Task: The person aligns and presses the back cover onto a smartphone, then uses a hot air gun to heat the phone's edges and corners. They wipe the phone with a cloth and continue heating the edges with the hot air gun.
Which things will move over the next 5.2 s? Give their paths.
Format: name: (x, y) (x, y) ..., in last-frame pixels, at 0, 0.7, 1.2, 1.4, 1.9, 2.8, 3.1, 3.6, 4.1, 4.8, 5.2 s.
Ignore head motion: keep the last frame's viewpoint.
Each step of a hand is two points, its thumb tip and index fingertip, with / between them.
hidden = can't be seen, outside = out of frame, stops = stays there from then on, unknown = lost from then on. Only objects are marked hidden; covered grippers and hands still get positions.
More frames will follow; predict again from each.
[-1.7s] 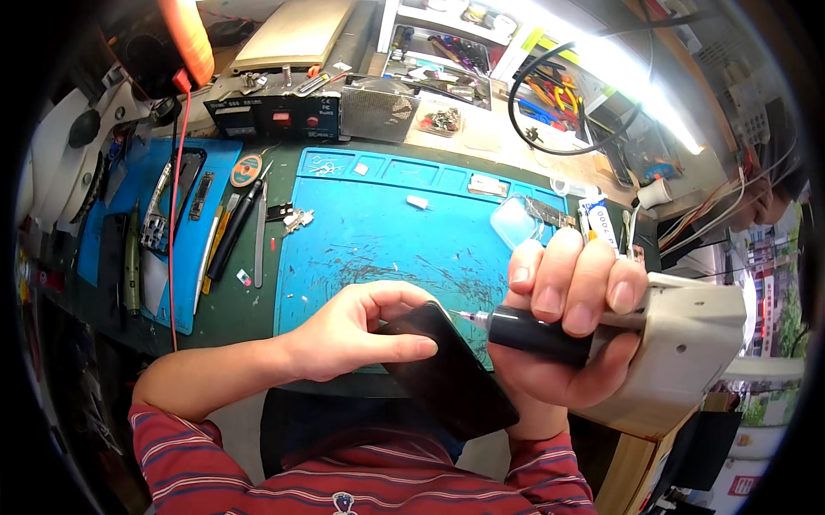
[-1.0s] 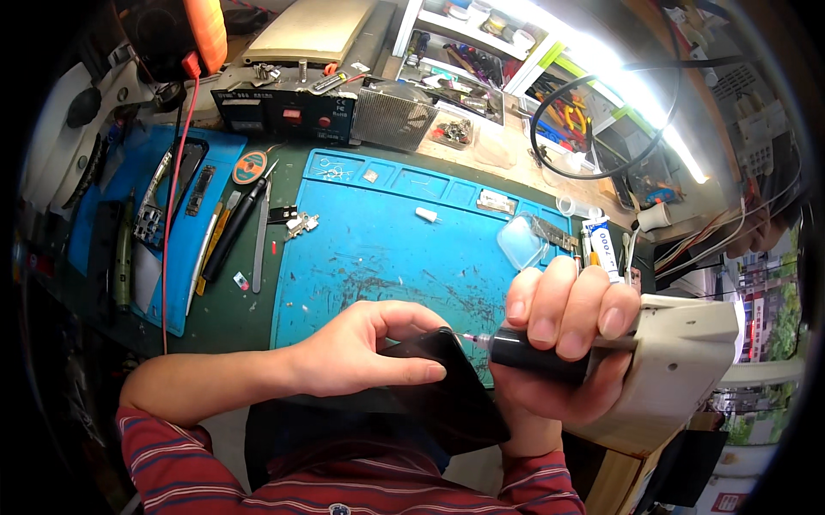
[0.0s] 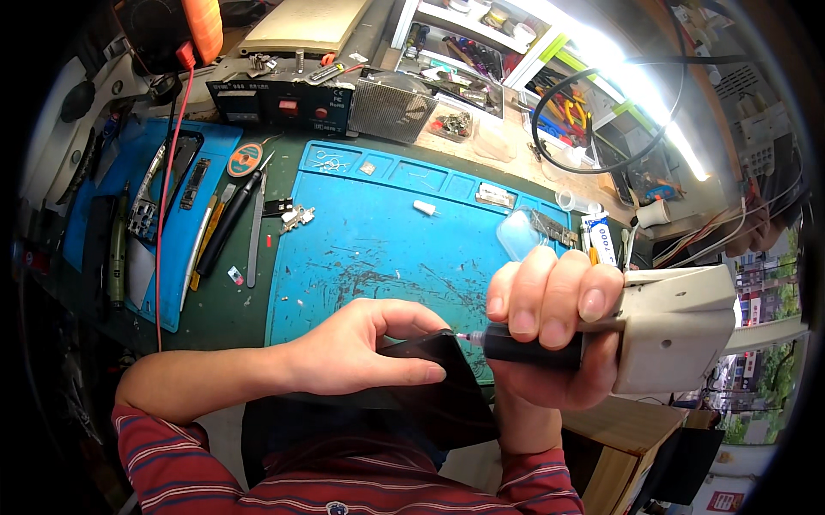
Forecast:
right hand: (621, 350)/(592, 311) (613, 329)/(577, 311) (611, 331)/(574, 312) (609, 339)/(573, 316) unknown

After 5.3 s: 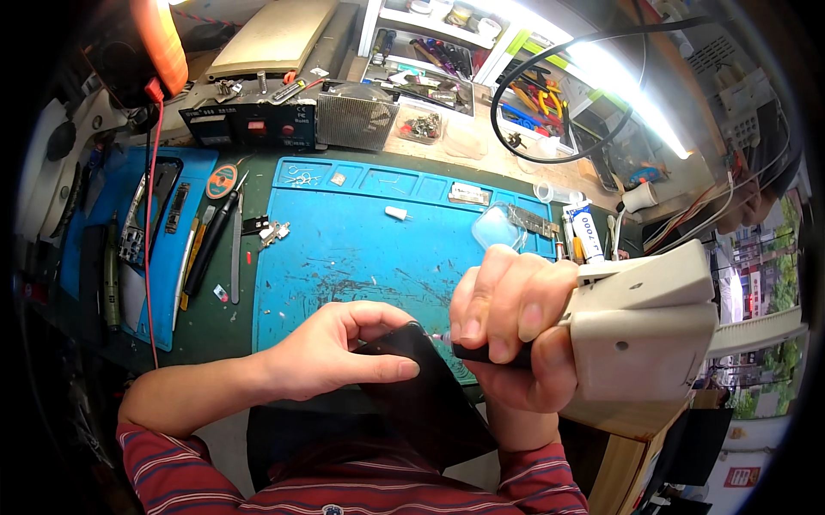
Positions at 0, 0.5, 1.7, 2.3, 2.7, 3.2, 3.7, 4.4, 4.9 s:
black smartphone: (423, 394) (424, 393) (426, 391) (426, 385) (426, 383) (420, 364) (423, 339) (415, 357) (414, 358)
beige glue dispenser gun with black syringe: (584, 335) (582, 332) (587, 324) (587, 313) (586, 304) (602, 317) (638, 390) (620, 335) (595, 333)
left hand: (410, 370)/(423, 338) (409, 368)/(422, 335) (408, 360)/(419, 326) (406, 358)/(417, 329) (403, 353)/(415, 324) (395, 327)/(400, 297) (391, 307)/(398, 277) (400, 340)/(413, 311) (401, 344)/(413, 313)
right hand: (550, 347)/(526, 325) (545, 345)/(524, 318) (554, 337)/(529, 316) (553, 328)/(527, 308) (563, 314)/(530, 298) (581, 416)/(502, 304) (586, 443)/(602, 373) (617, 359)/(596, 308) (590, 353)/(566, 309)

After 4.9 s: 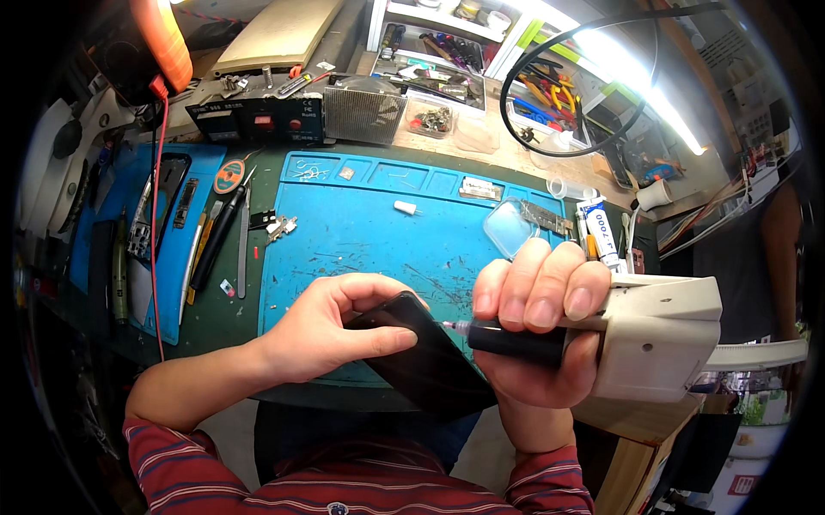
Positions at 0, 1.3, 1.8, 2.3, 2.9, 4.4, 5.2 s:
right hand: (602, 357)/(578, 309) (573, 365)/(546, 325) (573, 361)/(549, 321) (576, 353)/(553, 322) (574, 371)/(549, 331) (573, 378)/(552, 333) (580, 371)/(550, 333)

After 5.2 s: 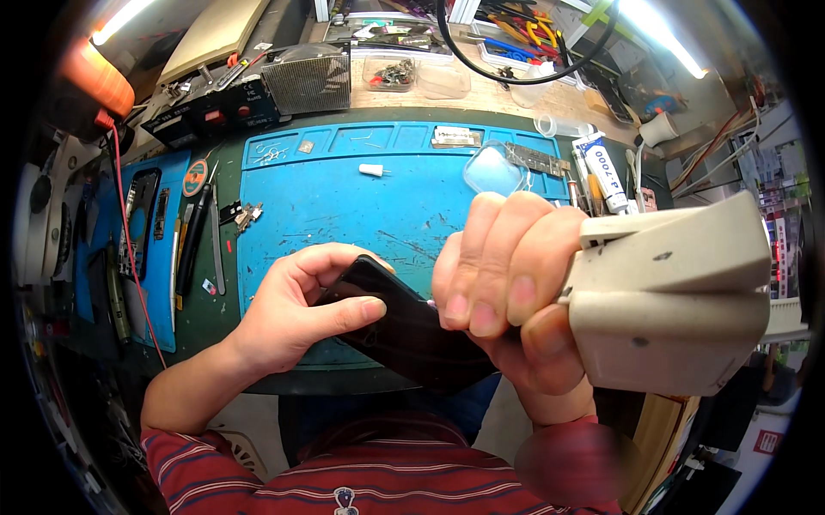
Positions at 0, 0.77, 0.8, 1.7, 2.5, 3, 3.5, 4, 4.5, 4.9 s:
black smartphone: (402, 330) (397, 296) (398, 294) (384, 309) (377, 312) stops
beige glue dispenser gun with black syringe: (602, 312) (655, 314) (655, 314) (679, 354) (623, 389) (618, 383) (611, 378) (610, 381) (609, 381) (612, 375)
left hand: (373, 311)/(381, 270) (365, 296)/(380, 233) (367, 300)/(380, 232) (379, 305)/(401, 278) (381, 312)/(402, 280) (381, 311)/(401, 278) (384, 313)/(403, 280) stops
right hand: (568, 356)/(530, 301) (614, 345)/(633, 257) (615, 345)/(634, 258) (649, 388)/(694, 257) (574, 423)/(578, 331) (551, 412)/(559, 325) (545, 407)/(543, 326) (544, 399)/(540, 332) stops

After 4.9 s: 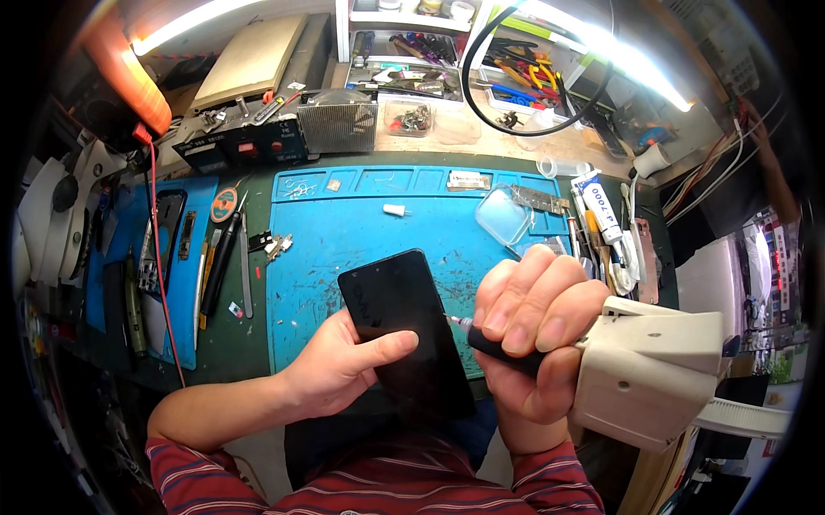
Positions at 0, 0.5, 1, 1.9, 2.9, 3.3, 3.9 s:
beige glue dispenser gun with black syringe: (606, 364) (604, 364) (604, 365) (604, 359) (614, 335) (612, 336) hidden
right hand: (553, 381)/(549, 339) (550, 382)/(547, 341) (547, 377)/(545, 340) (551, 372)/(543, 340) (582, 343)/(559, 324) (576, 345)/(555, 326) unknown

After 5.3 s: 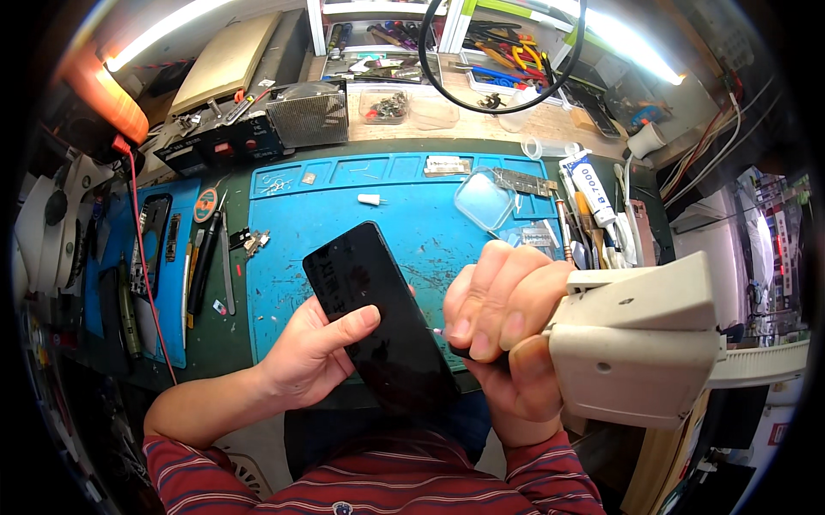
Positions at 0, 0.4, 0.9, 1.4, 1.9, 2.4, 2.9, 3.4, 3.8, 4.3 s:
beige glue dispenser gun with black syringe: (583, 348) (583, 348) (591, 346) (592, 344) (593, 346) (595, 348) (596, 349) (597, 349) (602, 348) (602, 344)
left hand: (372, 311)/(399, 291) (370, 307)/(396, 289) (367, 303)/(394, 283) (366, 301)/(390, 280) (362, 296)/(386, 276) stops
right hand: (526, 369)/(511, 331) (526, 366)/(512, 325) (539, 364)/(517, 328) (536, 373)/(521, 333) (550, 380)/(522, 339) (550, 394)/(526, 349) (547, 397)/(523, 348) (548, 408)/(529, 353) (547, 404)/(533, 352) (541, 371)/(526, 336)

